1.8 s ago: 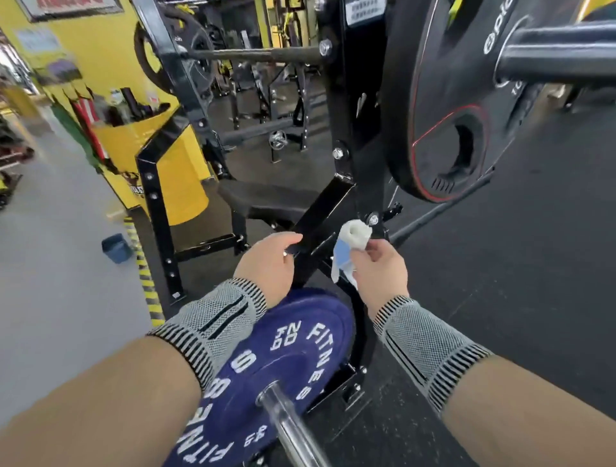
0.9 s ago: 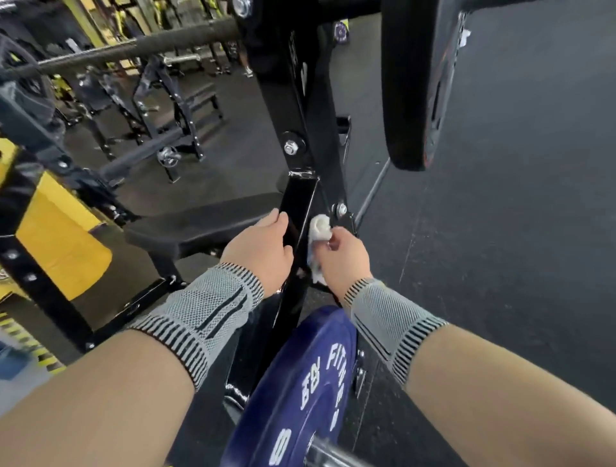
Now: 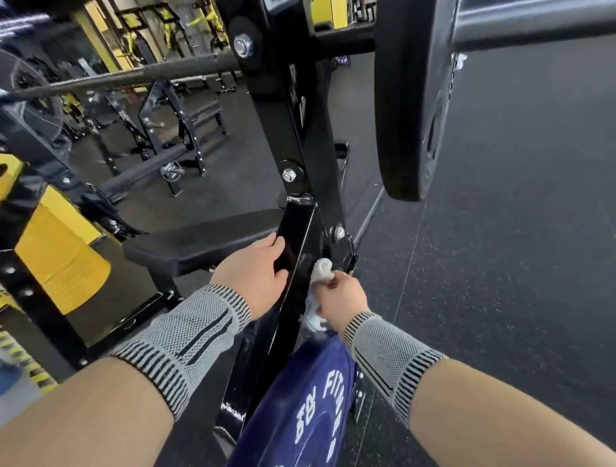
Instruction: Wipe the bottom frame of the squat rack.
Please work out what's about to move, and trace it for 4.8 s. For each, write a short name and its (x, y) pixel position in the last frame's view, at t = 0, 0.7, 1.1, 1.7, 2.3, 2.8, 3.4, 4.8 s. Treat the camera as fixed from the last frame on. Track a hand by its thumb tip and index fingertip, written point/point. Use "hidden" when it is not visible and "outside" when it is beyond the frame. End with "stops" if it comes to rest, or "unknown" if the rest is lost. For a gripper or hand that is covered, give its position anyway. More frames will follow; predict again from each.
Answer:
white and blue cleaning cloth: (320, 279) (325, 254) (328, 211) (307, 141) (307, 68) outside outside outside
left hand: (286, 260)/(284, 225) (286, 260)/(284, 225) (285, 263)/(282, 227) (277, 170)/(274, 100) (232, 69)/outside (187, 17)/outside outside outside
right hand: (316, 282)/(318, 291) (325, 258)/(324, 252) (324, 226)/(325, 215) (306, 158)/(306, 140) (301, 98)/(287, 66) outside outside outside

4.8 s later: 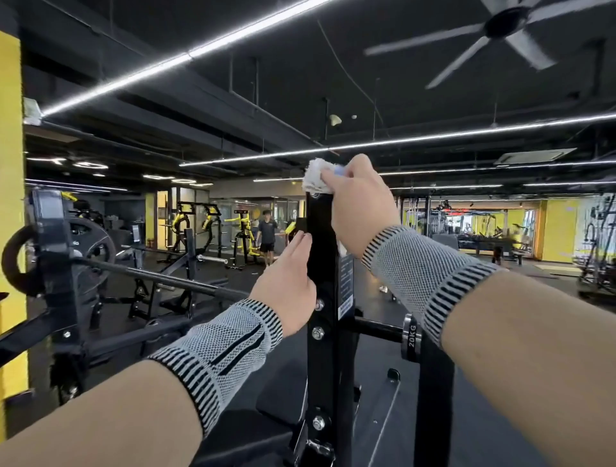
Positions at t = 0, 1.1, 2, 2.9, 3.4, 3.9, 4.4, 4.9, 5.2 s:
white and blue cleaning cloth: (320, 176) (296, 233) (338, 372) (317, 324) (310, 346) (344, 331) (350, 383) (360, 431) (349, 368)
left hand: (304, 273)/(310, 226) (280, 278)/(288, 235) (299, 324)/(308, 283) (299, 362)/(314, 334) (292, 370)/(310, 334) (308, 385)/(313, 339) (325, 374)/(312, 388) (325, 410)/(322, 394) (314, 409)/(324, 371)
right hand: (339, 193)/(324, 169) (310, 241)/(299, 224) (350, 346)/(350, 337) (324, 333)/(321, 324) (317, 360)/(316, 345) (353, 345)/(348, 331) (347, 417)/(341, 388) (355, 439)/(360, 427) (341, 393)/(336, 371)

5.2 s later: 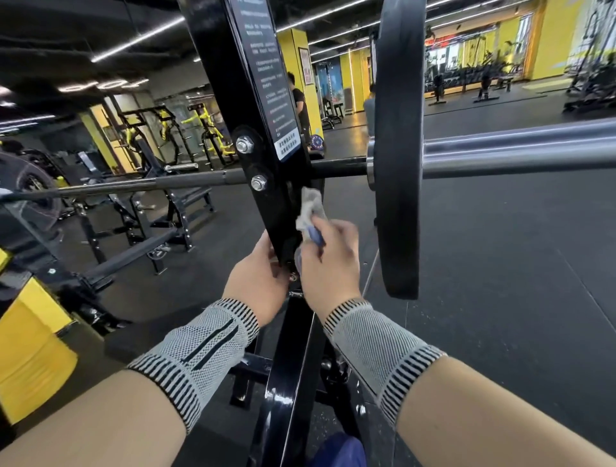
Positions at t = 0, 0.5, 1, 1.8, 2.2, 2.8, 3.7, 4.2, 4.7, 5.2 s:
white and blue cleaning cloth: (310, 215) (323, 223) (312, 212) (336, 294) (335, 294) (340, 301) (345, 338) (333, 367) (350, 378) (346, 373)
left hand: (284, 264)/(287, 227) (269, 266)/(286, 217) (263, 267)/(277, 208) (302, 326)/(304, 276) (308, 324)/(299, 286) (305, 334)/(280, 298) (312, 380)/(306, 343) (354, 412)/(332, 370) (360, 400)/(336, 373) (371, 419)/(339, 396)
right hand: (306, 241)/(296, 222) (321, 242)/(329, 213) (308, 237)/(302, 204) (336, 324)/(326, 283) (335, 311)/(325, 290) (343, 313)/(333, 302) (359, 340)/(348, 335) (352, 366)/(330, 364) (345, 375)/(339, 378) (352, 361)/(343, 356)

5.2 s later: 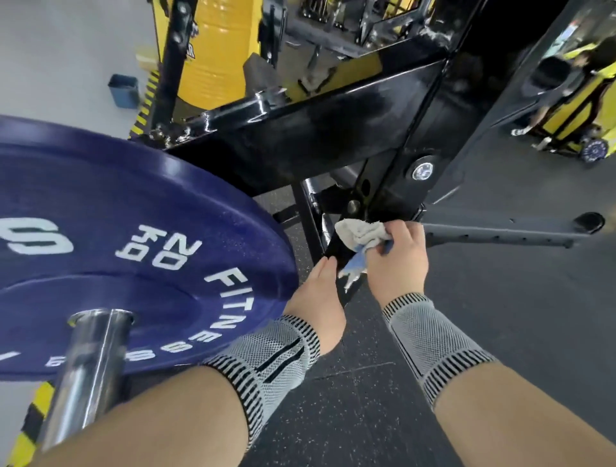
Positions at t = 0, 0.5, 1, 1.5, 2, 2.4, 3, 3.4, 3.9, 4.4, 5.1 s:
white and blue cleaning cloth: (359, 244) (324, 251) (324, 279) (333, 290) (337, 296) (348, 288) (344, 288) (332, 287) (326, 269) (304, 303) (310, 307)
left hand: (329, 294)/(330, 247) (302, 308)/(300, 271) (290, 297)/(299, 269) (325, 293)/(317, 259) (333, 294)/(320, 259) (331, 293)/(318, 259) (330, 294)/(321, 260) (306, 303)/(310, 276) (288, 332)/(288, 310) (285, 343)/(287, 319) (292, 343)/(297, 320)
right hand: (376, 244)/(376, 230) (323, 286)/(320, 275) (325, 302)/(322, 285) (344, 299)/(340, 295) (347, 299)/(343, 293) (355, 292)/(351, 285) (350, 286)/(348, 278) (347, 296)/(337, 293) (313, 294)/(320, 272) (298, 329)/(294, 308) (327, 316)/(313, 307)

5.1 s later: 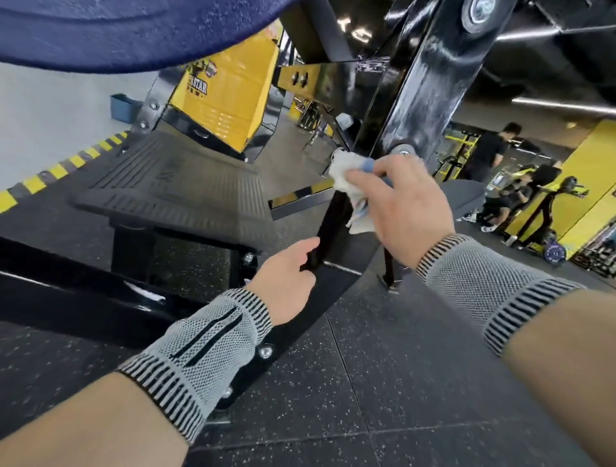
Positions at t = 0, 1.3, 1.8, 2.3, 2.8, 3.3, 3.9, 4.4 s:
white and blue cleaning cloth: (352, 181) (456, 67) (382, 229) (365, 249) (323, 299) (290, 278) (292, 389) (292, 330)
left hand: (305, 273)/(317, 234) (368, 168)/(389, 104) (302, 280)/(321, 246) (268, 304)/(280, 271) (253, 318)/(268, 291) (211, 311)/(230, 278) (219, 334)/(244, 337) (215, 364)/(239, 368)
right hand: (382, 203)/(360, 177) (482, 60)/(488, 35) (391, 227)/(398, 211) (367, 257)/(362, 241) (321, 314)/(317, 300) (264, 317)/(265, 308) (316, 369)/(310, 367) (279, 346)/(272, 326)

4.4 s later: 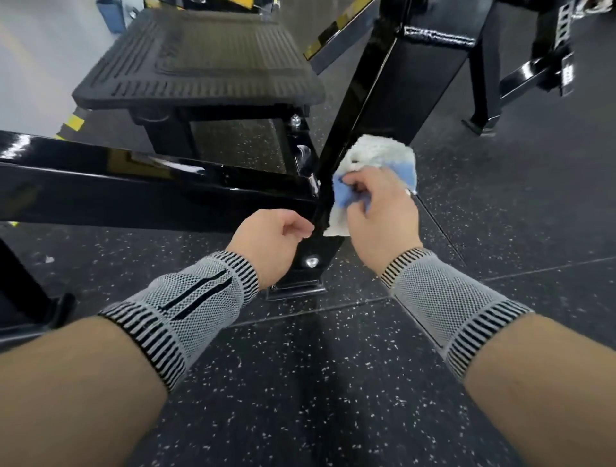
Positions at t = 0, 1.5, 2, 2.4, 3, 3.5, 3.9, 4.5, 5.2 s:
white and blue cleaning cloth: (371, 173) (270, 253) (263, 272) (297, 290) (326, 243) (184, 213) outside outside outside
left hand: (287, 232)/(315, 230) (253, 270)/(260, 243) (281, 274)/(281, 270) (295, 265)/(292, 265) (318, 247)/(325, 232) (167, 209)/(175, 209) outside outside outside
right hand: (357, 197)/(342, 176) (284, 279)/(276, 244) (315, 291)/(304, 288) (298, 291)/(301, 293) (330, 238)/(337, 228) (172, 224)/(167, 208) outside outside outside

